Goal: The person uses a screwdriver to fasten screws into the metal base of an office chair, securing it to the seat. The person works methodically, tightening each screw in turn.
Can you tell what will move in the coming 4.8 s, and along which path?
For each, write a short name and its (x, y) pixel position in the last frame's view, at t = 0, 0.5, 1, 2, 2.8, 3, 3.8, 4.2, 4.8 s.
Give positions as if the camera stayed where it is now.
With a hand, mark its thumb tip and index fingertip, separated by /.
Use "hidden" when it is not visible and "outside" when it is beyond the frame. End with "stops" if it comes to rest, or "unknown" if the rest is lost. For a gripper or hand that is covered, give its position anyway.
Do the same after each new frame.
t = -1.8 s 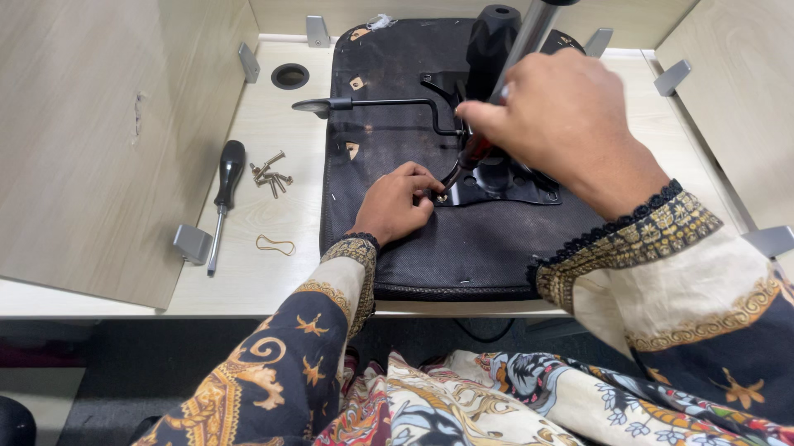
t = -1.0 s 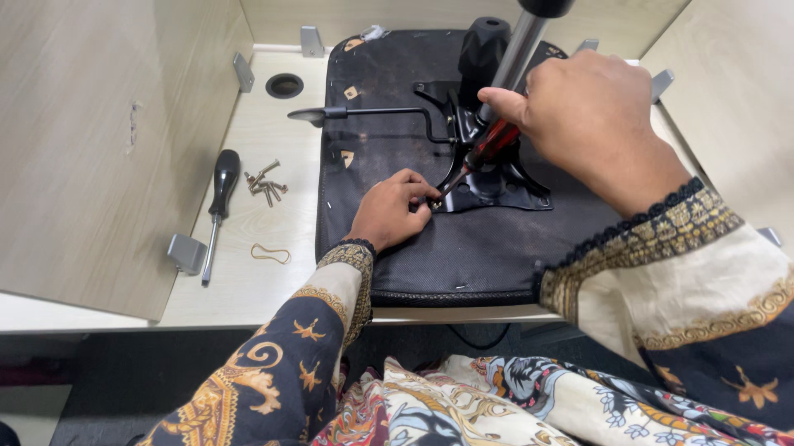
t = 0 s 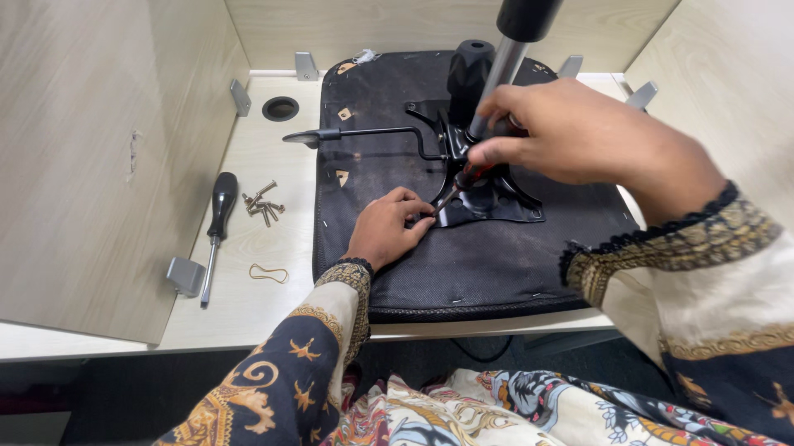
right hand: (469, 154)/(484, 114) (446, 125)/(503, 137) (494, 165)/(477, 134) (472, 151)/(469, 122) (480, 145)/(487, 123) (468, 116)/(513, 127) (472, 102)/(523, 138) (477, 128)/(493, 109) (490, 147)/(490, 113)

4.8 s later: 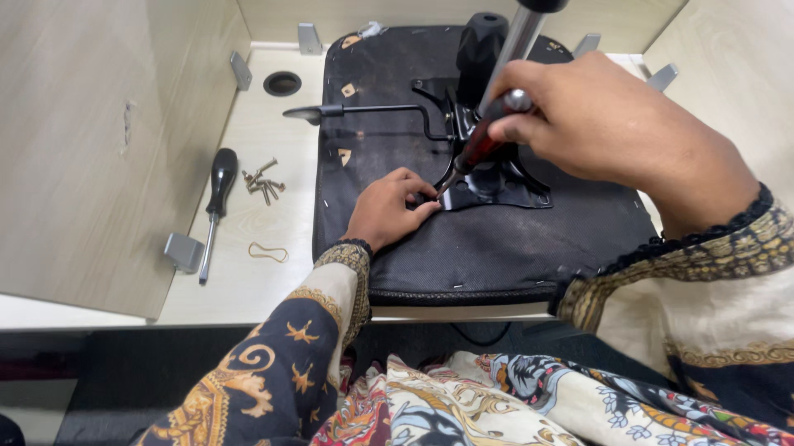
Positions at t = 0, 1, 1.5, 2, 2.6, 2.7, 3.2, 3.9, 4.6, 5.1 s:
red and black screwdriver: (475, 150) (466, 149) (471, 148) (465, 146) (471, 151) (475, 150) (392, 129) (339, 146) (353, 156) (474, 207)
left hand: (436, 207)/(433, 197) (432, 207)/(430, 199) (433, 207)/(429, 199) (430, 205)/(428, 197) (434, 208)/(431, 200) (434, 209)/(431, 202) (330, 170)/(330, 164) (267, 210)/(256, 189) (280, 181)/(276, 176) (422, 183)/(418, 162)
right hand: (496, 125)/(497, 89) (459, 100)/(510, 102) (490, 126)/(493, 91) (459, 112)/(511, 104) (476, 113)/(508, 114) (481, 106)/(515, 108) (430, 78)/(439, 107) (393, 134)/(366, 154) (404, 140)/(380, 161) (512, 142)/(500, 174)

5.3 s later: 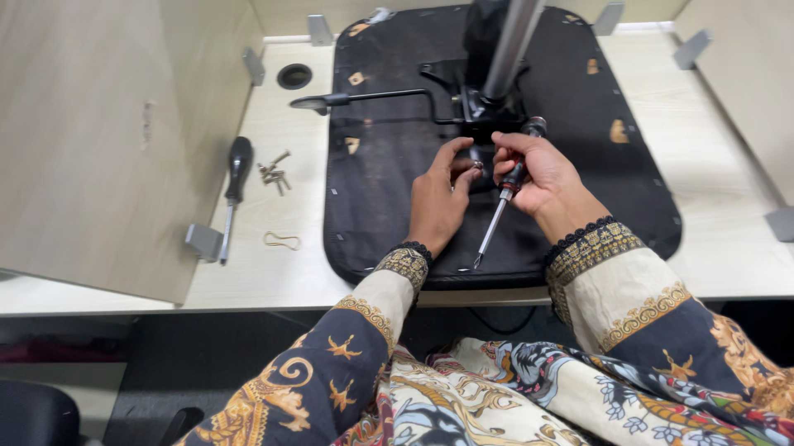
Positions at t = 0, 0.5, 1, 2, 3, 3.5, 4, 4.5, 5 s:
red and black screwdriver: (510, 187) (570, 202) (575, 191) (576, 169) (585, 166) (581, 171) (584, 172) stops
brass screw: (478, 165) (542, 167) (537, 163) (531, 164) (540, 166) (534, 172) stops
left hand: (470, 170)/(467, 138) (539, 172)/(528, 141) (533, 176)/(518, 152) (538, 180)/(530, 165) (538, 177)/(517, 153) (537, 180)/(522, 161) (532, 179)/(508, 159) (533, 179)/(507, 162) (534, 181)/(514, 163)
right hand: (499, 134)/(509, 139) (553, 163)/(554, 160) (552, 154)/(564, 150) (542, 152)/(546, 140) (552, 154)/(549, 144) (543, 162)/(544, 149) (542, 165)/(547, 153) (545, 164)/(553, 153) (539, 153)/(544, 160)

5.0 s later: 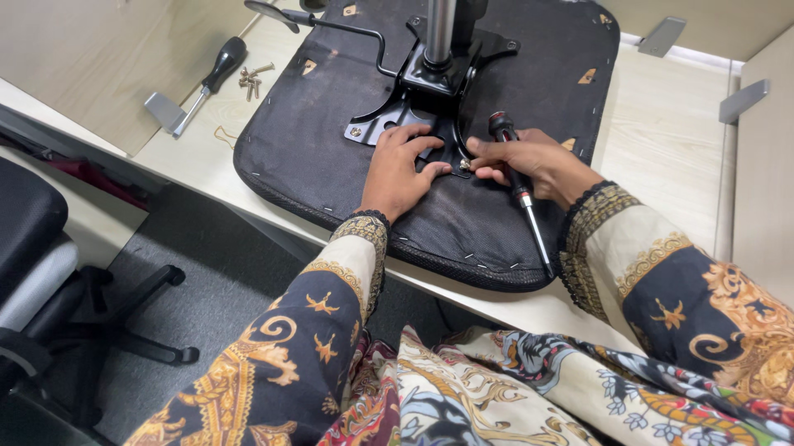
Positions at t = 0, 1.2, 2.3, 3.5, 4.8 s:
red and black screwdriver: (520, 186) (510, 94) (499, 91) (487, 80) (502, 79)
left hand: (448, 169)/(439, 143) (459, 161)/(451, 150) stops
right hand: (474, 145)/(480, 156) (505, 62)/(544, 28) (499, 60)/(583, 57) outside/(550, 23) (497, 8)/(555, 24)

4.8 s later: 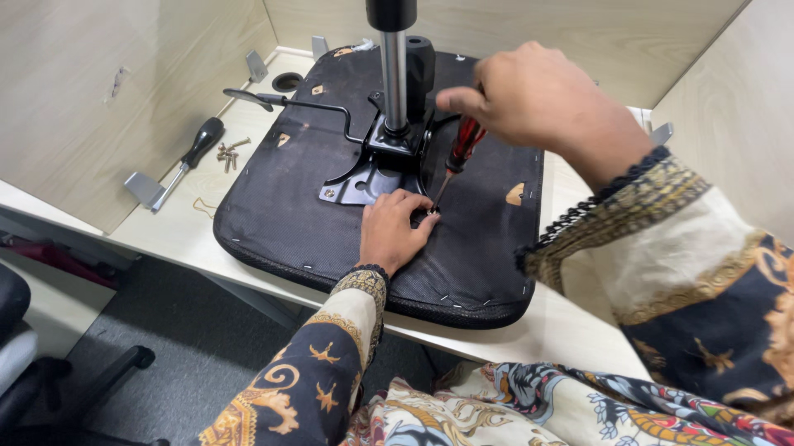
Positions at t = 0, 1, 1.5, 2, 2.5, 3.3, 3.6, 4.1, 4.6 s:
right hand: (449, 101)/(495, 108) (449, 102)/(491, 105) (469, 128)/(473, 114) (486, 137)/(466, 118) (481, 133)/(462, 112) (455, 124)/(494, 106) (456, 139)/(446, 106) (457, 111)/(509, 115) (446, 113)/(507, 118)

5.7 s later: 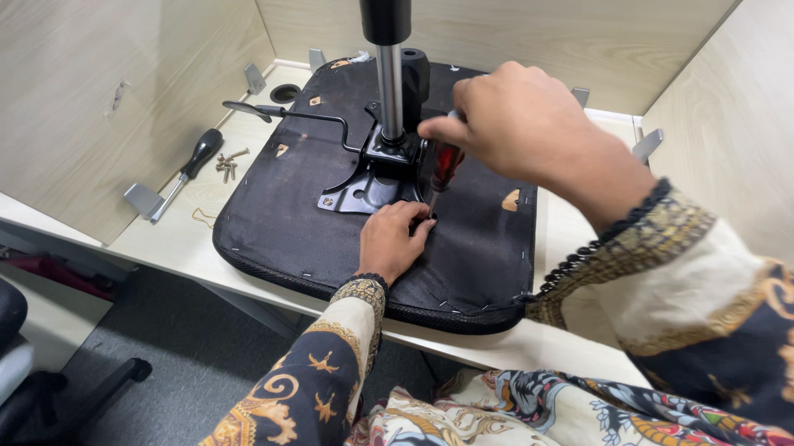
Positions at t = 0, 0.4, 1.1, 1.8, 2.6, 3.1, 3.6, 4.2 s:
red and black screwdriver: (444, 168) (449, 169) (449, 172) (451, 170) (461, 168) (451, 170) (457, 171) (458, 166)
right hand: (430, 130)/(480, 127) (476, 149)/(451, 135) (482, 160)/(459, 141) (467, 150)/(464, 125) (461, 119)/(517, 153) (456, 146)/(473, 122) (480, 159)/(453, 137) (467, 152)/(471, 120)

